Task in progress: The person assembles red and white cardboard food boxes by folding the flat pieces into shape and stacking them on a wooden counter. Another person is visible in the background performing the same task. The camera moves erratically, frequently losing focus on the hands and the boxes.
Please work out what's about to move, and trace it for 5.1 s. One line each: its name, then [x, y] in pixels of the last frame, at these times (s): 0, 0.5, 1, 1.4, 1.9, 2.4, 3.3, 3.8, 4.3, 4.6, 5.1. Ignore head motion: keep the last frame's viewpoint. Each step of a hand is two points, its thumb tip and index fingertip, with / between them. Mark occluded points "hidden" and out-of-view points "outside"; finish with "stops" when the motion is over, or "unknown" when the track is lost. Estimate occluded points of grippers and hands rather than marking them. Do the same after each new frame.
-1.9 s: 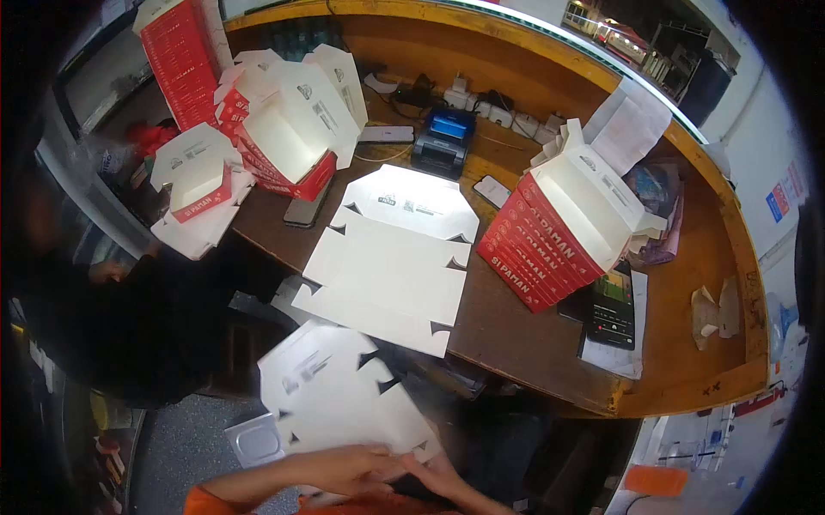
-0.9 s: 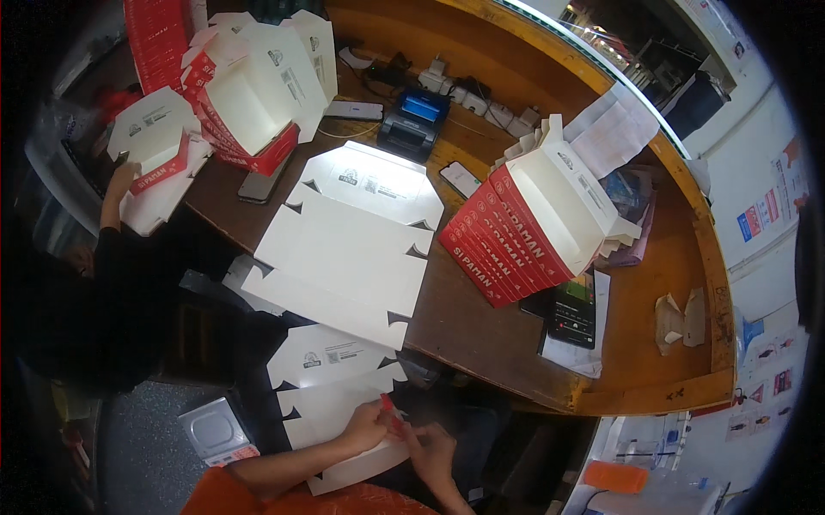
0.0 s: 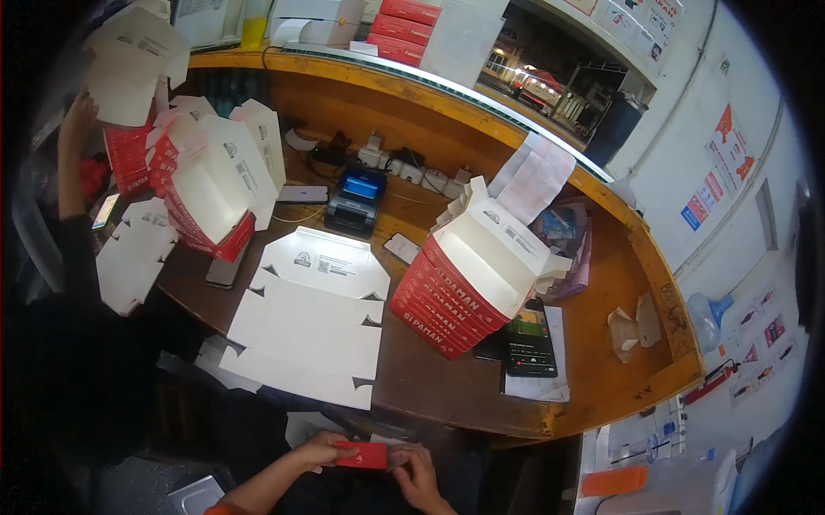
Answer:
red and white cardboard food box: [351, 448] [359, 447] [383, 459] [408, 439] [399, 457] [402, 453] [396, 449] [382, 469] [384, 462] [379, 488] [377, 489]
left hand: [362, 452]/[356, 456] [380, 460]/[365, 445] [390, 448]/[379, 436] [414, 476]/[414, 454] [406, 490]/[409, 464] [402, 492]/[408, 465] [374, 453]/[364, 435] [378, 472]/[363, 476] [382, 479]/[368, 485] [360, 456]/[354, 447] [351, 476]/[340, 453]
right hand: [403, 462]/[399, 454] [393, 469]/[399, 460] [413, 459]/[414, 456] [431, 448]/[428, 445] [425, 440]/[414, 442] [415, 448]/[416, 440] [435, 457]/[440, 450] [407, 478]/[398, 468] [391, 478]/[390, 467] [415, 491]/[400, 476] [404, 491]/[410, 470]

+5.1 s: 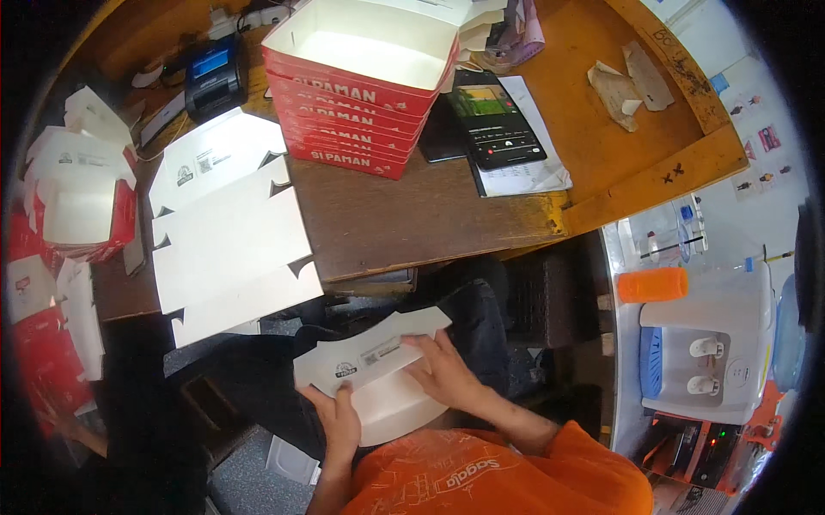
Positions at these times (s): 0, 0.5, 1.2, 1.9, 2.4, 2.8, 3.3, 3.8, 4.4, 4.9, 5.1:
red and white cardboard food box: [380, 384] [318, 412] [336, 2] [351, 7] [339, 17] [349, 16] [332, 23] [341, 10] stops
red and white cardboard food box: [229, 228] [229, 228] [229, 228] [229, 228] [229, 228] [229, 228] [218, 220] [230, 218] [144, 215] [345, 369] [362, 354]
left hand: [351, 377]/[328, 356] [300, 387]/[277, 341] [386, 91]/[347, 40] [364, 89]/[358, 63] [383, 84]/[403, 35] [285, 14]/outside [267, 309]/[250, 251] [277, 303]/[265, 220] [149, 321]/[127, 278] [401, 348]/[409, 354] [395, 348]/[404, 340]
right hand: [416, 363]/[409, 336] [432, 441]/[387, 413] [377, 82]/[404, 4] [393, 103]/[389, 91] [422, 101]/[384, 73] [402, 94]/[369, 52] [358, 135]/[397, 50] [400, 104]/[420, 38] [385, 370]/[380, 351] [423, 377]/[416, 362] [442, 363]/[442, 345]

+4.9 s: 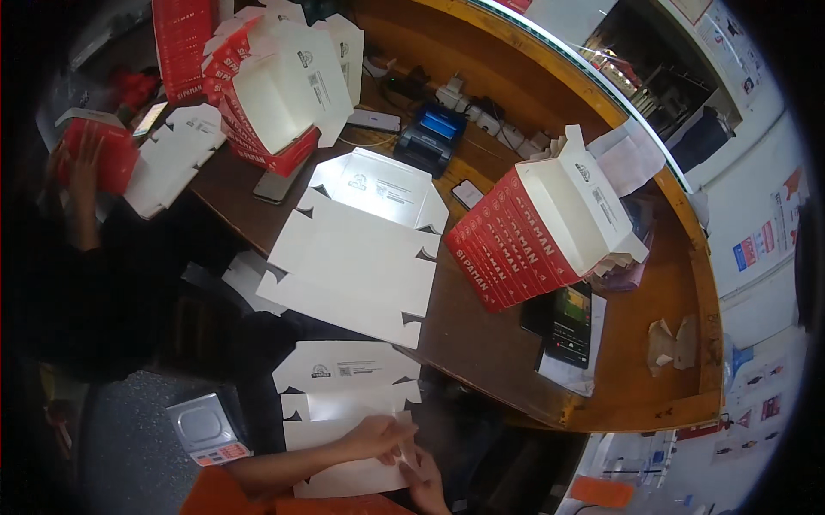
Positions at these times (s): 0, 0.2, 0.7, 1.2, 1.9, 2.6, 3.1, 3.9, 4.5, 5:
red and white cardboard food box: [348, 415] [364, 413] [368, 412] [364, 405] [373, 402] [381, 399] [375, 404] [406, 403] [393, 412] [398, 391]
left hand: [408, 431]/[404, 439] [396, 428]/[403, 427] [409, 420]/[414, 417] [406, 410]/[412, 409] [412, 443]/[427, 435] [387, 412]/[378, 402] [381, 415]/[390, 395] [406, 438]/[410, 401] [388, 443]/[398, 407] [368, 394]/[361, 369]
right hand: [406, 461]/[406, 448] [421, 461]/[428, 449] [444, 447]/[449, 445] [443, 446]/[455, 441] [445, 420]/[439, 415] [417, 426]/[422, 419] [403, 419]/[408, 412] [419, 395]/[415, 389] [403, 404]/[401, 400] [434, 408]/[427, 405]

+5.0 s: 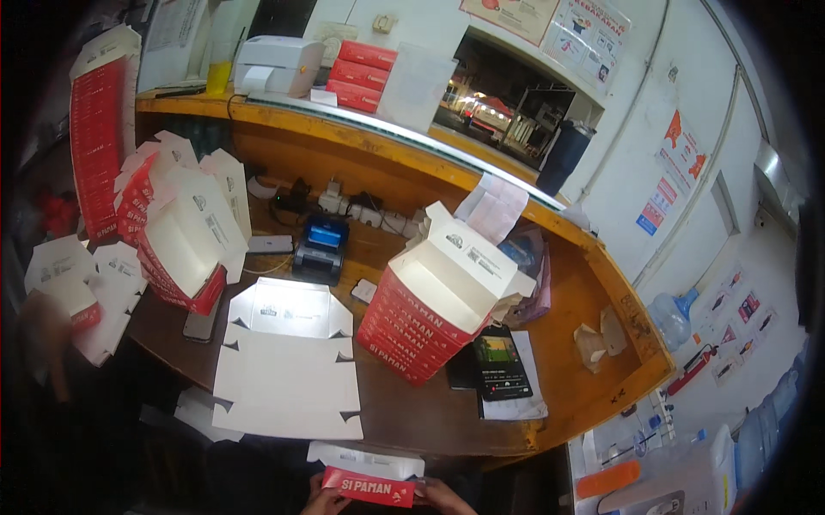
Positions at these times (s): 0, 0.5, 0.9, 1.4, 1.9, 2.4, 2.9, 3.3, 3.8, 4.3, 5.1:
red and white cardboard food box: [367, 478] [389, 485] [388, 486] [382, 486] [375, 485] [370, 484] outside outside [501, 259] [466, 264] [452, 268]
left hand: [341, 488]/[327, 468] [383, 500]/[376, 505] [377, 504]/outside [379, 501]/[371, 502] [351, 485]/[356, 487] [351, 490]/[348, 491] [345, 497]/[333, 500] [323, 497]/[322, 495] [401, 407]/[383, 350] [484, 336]/[461, 310] [450, 317]/[434, 307]
right hand: [408, 481]/[402, 482] [415, 483]/[410, 480] [385, 495]/[381, 492] [379, 507]/[373, 501] outside/[396, 508] [380, 503]/[376, 494] [382, 510]/[385, 484] outside/[394, 496] [512, 322]/[546, 280] [476, 327]/[502, 283] [454, 337]/[459, 333]

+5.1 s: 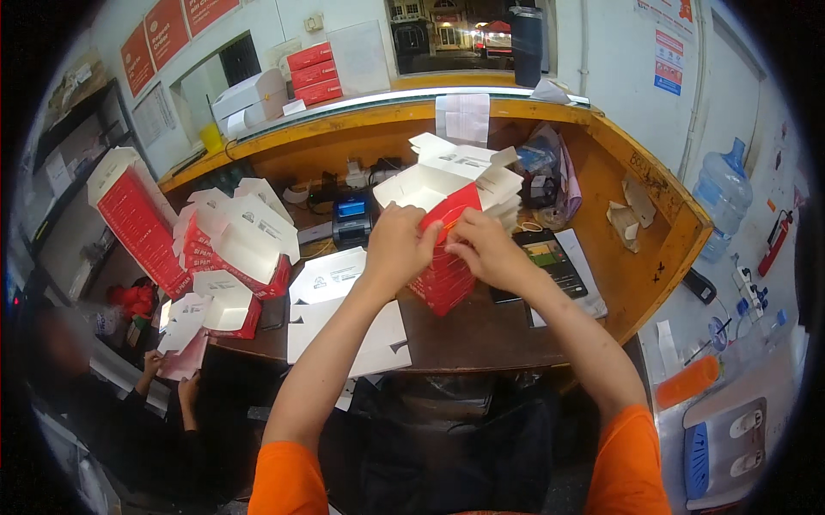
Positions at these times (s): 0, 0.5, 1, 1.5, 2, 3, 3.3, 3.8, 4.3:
red and white cardboard food box: [338, 313] [338, 313] [338, 313] [338, 313] [343, 317] [341, 321] [407, 435] [441, 431] [437, 430]
left hand: [440, 230]/[423, 226] [438, 243]/[426, 235] [464, 231]/[474, 197] [464, 244]/[468, 207] [355, 378]/[353, 351] [356, 395]/[367, 373] [452, 463]/[453, 458] [475, 417]/[483, 414] [480, 421]/[485, 423]
right hand: [452, 248]/[456, 242] [456, 250]/[460, 246] [473, 245]/[461, 230] [466, 248]/[463, 223] [374, 396]/[364, 392] [408, 474]/[400, 446] [470, 466]/[474, 455] [511, 428]/[514, 426] [478, 420]/[485, 421]

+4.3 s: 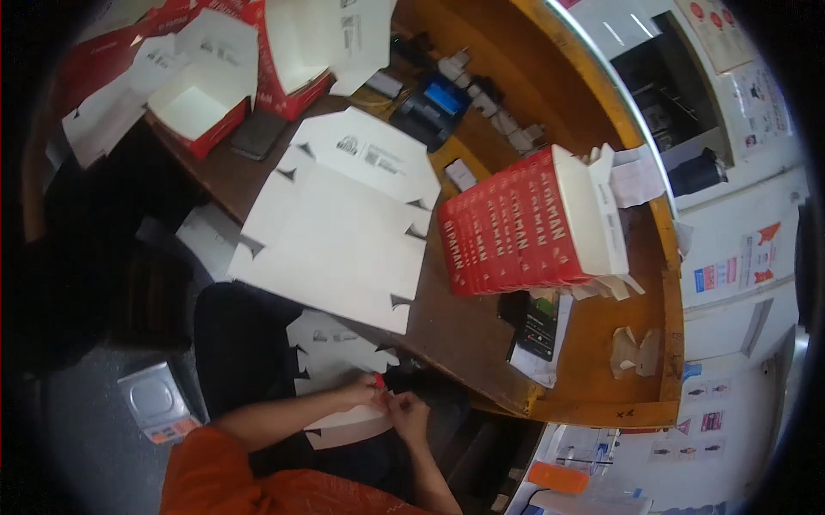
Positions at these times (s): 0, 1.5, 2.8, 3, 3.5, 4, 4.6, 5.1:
red and white cardboard food box: [342, 380] [367, 371] [386, 385] [384, 373] [398, 381] [390, 392] [379, 391] [382, 391]
left hand: [385, 392]/[387, 396] [367, 369]/[369, 349] [371, 416]/[393, 387] [380, 400]/[389, 363] [384, 376]/[374, 352] [390, 394]/[376, 400] [382, 374]/[371, 381] [369, 357]/[366, 363]
right hand: [390, 396]/[393, 398] [376, 379]/[382, 369] [395, 373]/[396, 363] [400, 366]/[397, 358] [431, 387]/[428, 383] [397, 398]/[398, 384] [391, 391]/[383, 383] [403, 401]/[413, 379]

